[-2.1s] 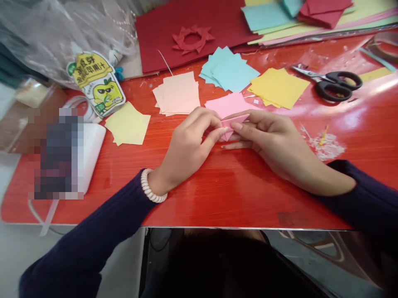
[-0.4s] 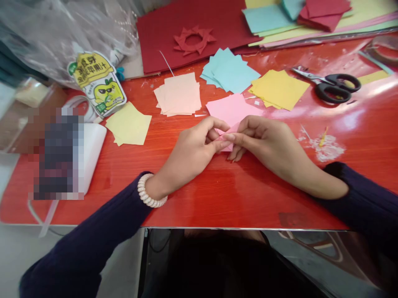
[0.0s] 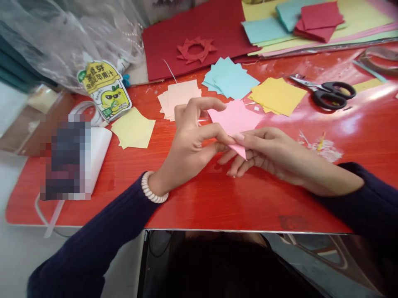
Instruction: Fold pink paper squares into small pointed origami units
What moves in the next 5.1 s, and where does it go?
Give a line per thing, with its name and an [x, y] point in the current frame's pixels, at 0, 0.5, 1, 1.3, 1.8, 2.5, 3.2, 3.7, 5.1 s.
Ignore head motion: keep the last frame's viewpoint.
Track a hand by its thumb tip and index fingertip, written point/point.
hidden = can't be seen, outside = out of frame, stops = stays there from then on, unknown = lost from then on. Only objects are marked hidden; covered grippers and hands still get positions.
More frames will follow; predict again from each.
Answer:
pink origami paper: [238, 149] [231, 133] [227, 146] [226, 148] [232, 144] [224, 142] [222, 141] [228, 137] [228, 135]
left hand: [229, 140]/[230, 147] [234, 134]/[225, 139] [232, 145]/[244, 140] [215, 144]/[246, 136] [227, 154]/[248, 130] [228, 131]/[225, 137] [222, 123]/[218, 145] [227, 128]/[220, 137] [236, 139]/[233, 134]
right hand: [233, 135]/[227, 152] [232, 133]/[231, 146] [231, 143]/[223, 150] [239, 136]/[226, 149] [236, 134]/[235, 144] [221, 159]/[219, 152] [221, 147]/[233, 163] [226, 141]/[226, 146] [229, 142]/[237, 158]

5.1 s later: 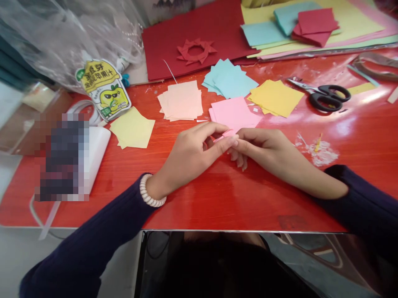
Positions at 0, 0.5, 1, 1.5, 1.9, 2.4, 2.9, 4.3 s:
pink origami paper: [229, 136] [231, 140] [224, 148] [223, 149] [225, 149] [227, 144] [225, 147] [222, 148]
left hand: [236, 139]/[233, 135] [239, 133]/[230, 144] [230, 139]/[226, 145] [233, 140]/[228, 150] [231, 133]/[223, 152] [238, 132]/[224, 143] [237, 130]/[215, 143] [232, 136]/[220, 150]
right hand: [230, 142]/[237, 158] [233, 140]/[236, 155] [224, 153]/[233, 161] [228, 144]/[241, 161] [229, 145]/[241, 164] [229, 149]/[236, 169] [222, 156]/[237, 168] [225, 156]/[231, 165]

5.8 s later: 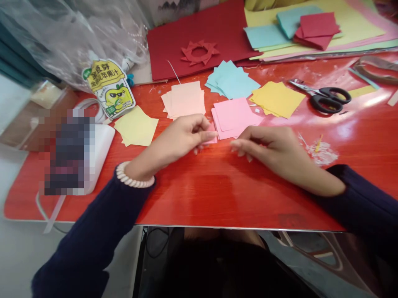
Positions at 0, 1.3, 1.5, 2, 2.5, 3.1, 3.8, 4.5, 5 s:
pink origami paper: [211, 137] [177, 139] [170, 135] stops
pink origami paper: hidden hidden hidden hidden hidden [240, 119] [235, 141] [222, 139] [224, 148]
stack of pink paper squares: [236, 118] [232, 121] [237, 129] [237, 124] [237, 126] [240, 113] [238, 117] stops
left hand: [219, 135]/[210, 140] [184, 123]/[181, 137] [175, 107]/[177, 118] [188, 119]/[189, 127] [203, 130]/[198, 131] [216, 110]/[228, 113] [217, 161]/[239, 144] [222, 140]/[213, 137] [226, 140]/[219, 143]
right hand: [233, 142]/[241, 151] [241, 132]/[231, 117] [241, 133]/[232, 119] [235, 137]/[227, 119] [236, 132]/[229, 111] [255, 145]/[234, 131] [239, 127]/[225, 119] [224, 150]/[219, 146] [221, 156]/[222, 158]

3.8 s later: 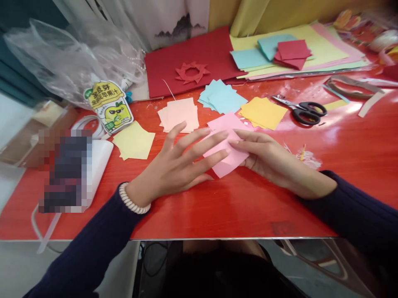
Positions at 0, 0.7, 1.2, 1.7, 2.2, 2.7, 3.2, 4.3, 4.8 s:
pink origami paper: [225, 153] [213, 152] [216, 161] [214, 163] [214, 161] [212, 160] [210, 153] [212, 178] [214, 172]
left hand: [210, 172]/[228, 156] [213, 153]/[205, 150] [217, 153]/[211, 156] [218, 154]/[212, 158] [214, 150]/[212, 153] [214, 148]/[211, 152] [206, 144]/[202, 150] [228, 164]/[210, 175] [225, 159]/[218, 165]
right hand: [228, 141]/[216, 133] [215, 163]/[210, 158] [213, 168]/[214, 169] [213, 169]/[218, 176] [214, 172]/[222, 173] [217, 168]/[231, 178] [220, 154]/[221, 152] [224, 141]/[220, 154] [210, 176]/[218, 183]

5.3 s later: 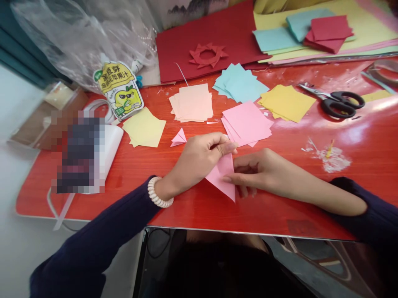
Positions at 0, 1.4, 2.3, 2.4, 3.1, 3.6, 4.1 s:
pink origami paper: [224, 175] [228, 144] [231, 141] [232, 139] [234, 139] [243, 144] [228, 165]
left hand: [241, 141]/[232, 156] [232, 139]/[224, 141] [235, 143]/[225, 152] [236, 146]/[223, 156] [232, 144]/[219, 153] [221, 150]/[226, 150] [238, 144]/[234, 153]
right hand: [221, 181]/[240, 189] [235, 148]/[230, 150] [237, 142]/[237, 149] [239, 139]/[239, 146] [245, 142]/[252, 151] [247, 134]/[255, 152] [236, 150]/[250, 168]

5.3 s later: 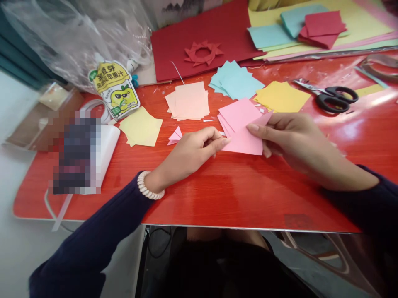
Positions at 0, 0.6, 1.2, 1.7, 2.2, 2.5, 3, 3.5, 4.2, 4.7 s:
pink origami paper: [247, 138] [241, 136] [222, 156] [195, 175] [216, 146] [229, 129] [223, 146] [215, 154] [215, 153] [217, 160]
left hand: [232, 140]/[215, 152] [234, 156]/[239, 135] [226, 141]/[228, 135] [199, 105]/[208, 105] [213, 136]/[216, 121] [217, 150]/[220, 144] [208, 157]/[218, 157] [202, 169]/[210, 164] [208, 157]/[204, 161] [210, 163]/[202, 172]
right hand: [252, 124]/[261, 139] [243, 127]/[260, 142] [238, 135]/[230, 131] [225, 172]/[207, 161] [224, 151]/[225, 155] [236, 128]/[249, 135] [233, 157]/[226, 129] [233, 167]/[225, 166] [229, 154]/[227, 159] [231, 159]/[232, 166]

